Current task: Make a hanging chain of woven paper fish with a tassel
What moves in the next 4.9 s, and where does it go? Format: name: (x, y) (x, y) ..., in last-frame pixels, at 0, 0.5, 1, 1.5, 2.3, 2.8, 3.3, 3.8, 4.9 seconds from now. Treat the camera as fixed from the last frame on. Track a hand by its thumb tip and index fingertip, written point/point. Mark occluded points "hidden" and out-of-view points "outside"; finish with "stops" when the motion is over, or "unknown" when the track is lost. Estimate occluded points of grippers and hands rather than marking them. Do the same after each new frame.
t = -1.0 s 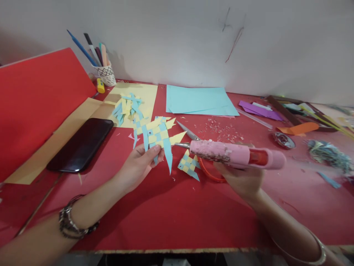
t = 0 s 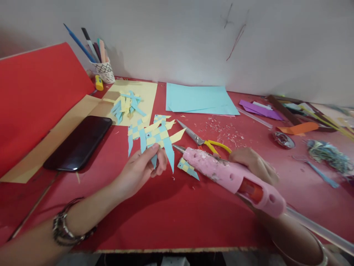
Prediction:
woven blue-yellow paper fish chain: (150, 132) (150, 133) (150, 133) (150, 134) (148, 133) (148, 134) (149, 134) (150, 134) (141, 127)
pink hot glue gun: (232, 178) (233, 179) (235, 179) (236, 178) (240, 175) (241, 176) (242, 177) (237, 178) (247, 140)
left hand: (162, 142)/(159, 173) (162, 144)/(160, 175) (163, 144)/(160, 176) (161, 144)/(158, 174) (159, 144)/(157, 174) (157, 144)/(157, 173) (160, 144)/(156, 174) (160, 145)/(156, 174) (154, 136)/(150, 163)

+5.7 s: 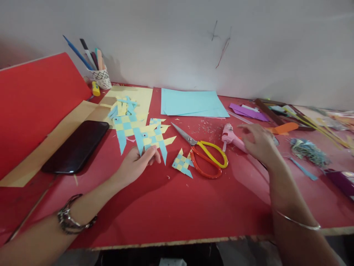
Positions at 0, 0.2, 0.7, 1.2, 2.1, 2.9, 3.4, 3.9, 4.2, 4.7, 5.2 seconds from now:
woven blue-yellow paper fish chain: (141, 132) (138, 133) (139, 132) (142, 134) (146, 139) (147, 140) (147, 141) (148, 140) (147, 140) (147, 142) (147, 143)
single woven paper fish: (182, 163) (182, 163) (185, 165) (190, 156) (185, 164) (186, 164) (186, 163) (185, 162) (184, 162) (183, 164) (184, 165)
left hand: (157, 146)/(157, 165) (157, 147)/(157, 164) (156, 143)/(160, 160) (158, 149)/(161, 167) (165, 156)/(165, 174) (166, 156)/(166, 174) (167, 156)/(166, 174) (165, 157)/(166, 170) (164, 158)/(156, 171) stops
right hand: (242, 135)/(235, 131) (203, 148)/(197, 145) (183, 170)/(186, 165) (190, 159)/(186, 156) (185, 163)/(188, 170) (186, 162)/(189, 170) (186, 162)/(191, 170) (185, 164)/(184, 163) stops

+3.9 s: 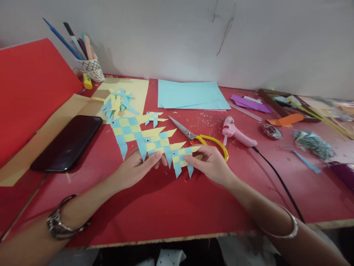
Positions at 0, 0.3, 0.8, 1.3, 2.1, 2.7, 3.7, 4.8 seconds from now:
woven blue-yellow paper fish chain: (142, 135) (141, 135) (142, 137) (142, 139) (143, 139) (144, 140) (145, 143) (142, 143)
single woven paper fish: (182, 158) (181, 158) (180, 160) (180, 162) (181, 165) (181, 166) (183, 169) (181, 166)
left hand: (161, 153)/(163, 166) (160, 153)/(153, 167) (157, 150)/(150, 165) (159, 152)/(152, 167) (160, 153)/(152, 168) (164, 160)/(164, 161) (167, 165)/(169, 162) (164, 163)/(168, 154)
right hand: (182, 159)/(182, 158) (183, 158)/(183, 158) (183, 159)/(182, 159) (184, 158)/(183, 159) (183, 162)/(183, 164) (181, 164)/(182, 165) (177, 167)/(182, 168) (182, 167)/(183, 168)

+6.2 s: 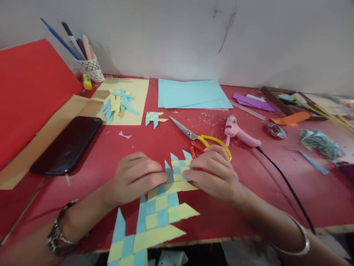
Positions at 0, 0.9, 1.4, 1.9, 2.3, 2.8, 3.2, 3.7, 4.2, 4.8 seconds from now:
woven blue-yellow paper fish chain: (148, 225) (149, 227) (149, 223) (155, 134) (154, 135) (151, 134) (157, 136) (158, 151) (161, 152) (161, 152)
single woven paper fish: (182, 169) (178, 170) (177, 166) (180, 166) (182, 166) (179, 164) (167, 175) (153, 180) (157, 182) (157, 182)
left hand: (158, 175)/(165, 178) (161, 172)/(167, 179) (162, 170)/(167, 175) (169, 160)/(168, 163) (169, 161)/(165, 167) (166, 158)/(165, 164) (161, 164)/(150, 168) (155, 162)/(139, 165) (145, 114)/(144, 118) (165, 114)/(172, 112)
right hand: (190, 170)/(185, 177) (186, 169)/(178, 178) (184, 171)/(177, 172) (184, 161)/(181, 162) (184, 160)/(182, 164) (190, 152)/(186, 149) (193, 158)/(190, 161) (195, 157)/(192, 161) (194, 157)/(192, 161) (193, 158)/(189, 162)

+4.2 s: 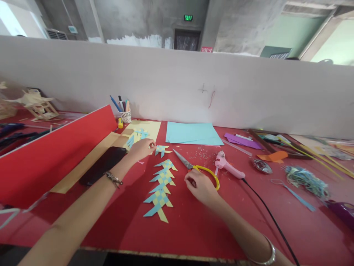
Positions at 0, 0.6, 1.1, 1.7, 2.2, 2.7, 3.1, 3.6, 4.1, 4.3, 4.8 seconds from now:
long light blue paper strip: hidden hidden (189, 137) (169, 131) (83, 158) (88, 160) (85, 164) stops
left hand: (156, 147)/(155, 150) (170, 147)/(175, 146) (170, 142)/(171, 141) (151, 130)/(153, 132) (52, 173)/(66, 169) (72, 184)/(64, 179) (142, 208)/(148, 184) (156, 211)/(161, 188) (155, 210)/(160, 188) (155, 209)/(160, 189) (153, 206)/(157, 188)
right hand: (189, 182)/(187, 185) (188, 183)/(185, 186) (188, 183)/(185, 186) (188, 182)/(186, 186) (188, 182)/(186, 186) (188, 181)/(186, 185) (183, 183)/(178, 184) (170, 195)/(161, 190) (169, 196)/(160, 193) (170, 195)/(161, 193) (181, 184)/(174, 180)

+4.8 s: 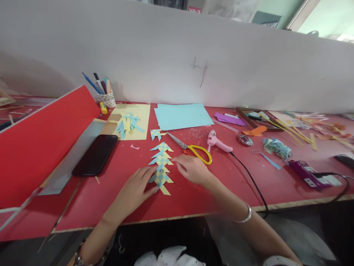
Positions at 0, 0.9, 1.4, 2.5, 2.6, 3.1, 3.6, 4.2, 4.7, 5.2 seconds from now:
woven blue-yellow paper fish chain: (162, 158) (162, 158) (164, 157) (167, 159) (167, 160) (167, 159) (167, 155) (165, 149) (152, 144) (150, 131)
single woven paper fish: (161, 177) (161, 177) (160, 178) (157, 177) (157, 177) (156, 176) (158, 175) (160, 171) (147, 162) (160, 153)
pink hot glue gun: (217, 142) (217, 140) hidden (219, 133) stops
left hand: (156, 184)/(157, 169) (161, 156)/(156, 150) (162, 151)/(157, 148) (165, 149)/(165, 150) (166, 151)/(166, 149) (169, 158)/(169, 149) (166, 153)/(166, 144) (162, 147)/(162, 141) (153, 139)/(155, 138) (150, 139)/(150, 138)
right hand: (179, 163)/(172, 161) (217, 144)/(217, 141) unknown

